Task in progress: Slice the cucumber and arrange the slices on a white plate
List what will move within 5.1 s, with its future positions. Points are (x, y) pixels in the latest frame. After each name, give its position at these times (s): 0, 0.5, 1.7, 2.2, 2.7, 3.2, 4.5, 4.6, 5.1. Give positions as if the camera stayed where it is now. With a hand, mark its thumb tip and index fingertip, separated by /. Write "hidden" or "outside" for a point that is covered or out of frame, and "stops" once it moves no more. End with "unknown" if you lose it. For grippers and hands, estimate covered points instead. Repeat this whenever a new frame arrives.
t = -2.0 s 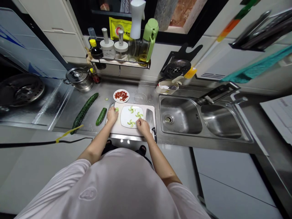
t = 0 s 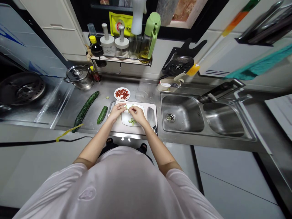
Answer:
left hand: (127, 109)/(126, 105) (126, 111)/(126, 108) (125, 112)/(127, 110) (125, 111)/(126, 110) (125, 111)/(126, 110) (125, 112)/(126, 110) (115, 109)/(115, 107) (117, 109)/(116, 107) (117, 108)/(117, 107)
right hand: (130, 110)/(129, 111) (129, 113)/(128, 114) (128, 115)/(127, 113) (128, 115)/(127, 114) (128, 115)/(127, 114) (128, 115)/(127, 114) (139, 113)/(138, 112) (140, 114)/(138, 113) (141, 117)/(139, 116)

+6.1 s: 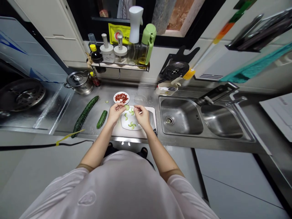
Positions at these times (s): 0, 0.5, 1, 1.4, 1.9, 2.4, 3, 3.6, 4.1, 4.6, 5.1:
thin cucumber slice: (127, 108) (130, 108) (130, 110) (125, 107) (123, 107) (124, 111) (126, 115) stops
left hand: (126, 108)/(124, 105) (125, 106)/(127, 109) (128, 108)/(128, 109) (128, 110)/(124, 107) (128, 109)/(123, 106) (126, 110)/(124, 107) (124, 116)/(123, 114) (123, 117)/(123, 116) (122, 117)/(123, 116) (124, 119)/(127, 118) (124, 119)/(126, 118)
right hand: (135, 109)/(134, 107) (132, 105)/(131, 107) (131, 107)/(131, 109) (131, 108)/(130, 110) (130, 109)/(129, 111) (130, 109)/(129, 111) (129, 114)/(128, 115) stops

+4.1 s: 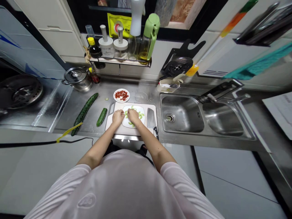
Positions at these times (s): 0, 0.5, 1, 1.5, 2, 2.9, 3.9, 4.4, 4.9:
small red chili piece: hidden hidden hidden hidden hidden hidden hidden (124, 98) (132, 101)
left hand: (123, 114)/(124, 113) (125, 117)/(127, 116) (125, 117)/(127, 116) (125, 117)/(127, 116) (125, 116)/(126, 117) (118, 102)/(118, 101) (122, 97)/(121, 98) (125, 98)/(125, 98) (131, 102)/(131, 104)
right hand: (129, 113)/(128, 113) (128, 113)/(128, 112) (130, 113)/(129, 113) (129, 113)/(128, 113) (130, 114)/(129, 113) (141, 116)/(139, 116) (142, 115)/(140, 115) (141, 110)/(139, 110) (134, 103)/(133, 102)

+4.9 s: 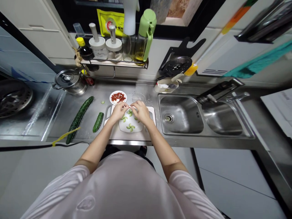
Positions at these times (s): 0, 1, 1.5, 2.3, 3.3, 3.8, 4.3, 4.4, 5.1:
small red chili piece: (129, 106) (131, 111) stops
small red chili piece: hidden hidden hidden hidden hidden hidden hidden (117, 100) (123, 100)
left hand: (128, 107)/(128, 108) (127, 111)/(128, 110) (129, 111)/(129, 110) (130, 112)/(129, 111) (119, 107)/(119, 107) (116, 102)/(118, 101) (117, 102)/(117, 102) (117, 102)/(117, 103) (123, 99)/(124, 100)
right hand: (131, 108)/(130, 107) (133, 112)/(133, 112) (132, 112)/(132, 113) (132, 112)/(132, 112) (136, 121)/(135, 122) (139, 123)/(138, 124) (140, 124)/(139, 125) (140, 124)/(139, 125) (140, 119)/(138, 120)

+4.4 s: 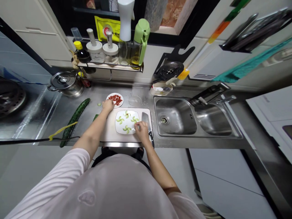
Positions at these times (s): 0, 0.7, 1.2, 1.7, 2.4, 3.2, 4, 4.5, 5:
small red chili piece: (114, 102) (119, 102) (128, 109) (131, 113) (136, 117) stops
left hand: (113, 104)/(113, 104) (119, 101)/(120, 102) (127, 107)/(128, 108) (131, 114)/(131, 114) (130, 117)/(131, 115) (132, 121)/(133, 121) stops
right hand: (136, 125)/(135, 126) (135, 121)/(134, 122) (134, 109)/(132, 110) (132, 114)/(131, 114) (138, 117)/(136, 117) stops

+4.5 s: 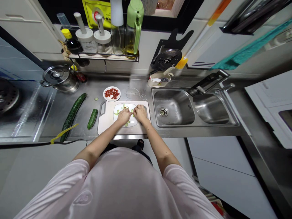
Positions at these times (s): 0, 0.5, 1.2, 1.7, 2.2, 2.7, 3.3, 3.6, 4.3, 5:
small red chili piece: hidden hidden hidden hidden hidden hidden (113, 97) (118, 99) (122, 108) (123, 110)
left hand: (131, 114)/(133, 114) (130, 115)/(133, 114) (129, 115)/(131, 114) (120, 109)/(121, 108) (109, 99)/(110, 98) (111, 98)/(111, 98) (114, 97)/(113, 97) (119, 99)/(119, 99) (123, 109)/(123, 110) (123, 110)/(123, 112)
right hand: (134, 111)/(134, 112) (134, 111)/(134, 112) (135, 111)/(135, 111) (133, 116)/(133, 117) (135, 117)/(134, 118) (136, 117)/(136, 118) (135, 117)/(135, 118) (132, 112)/(132, 113) (124, 109)/(122, 110) (124, 111)/(124, 111)

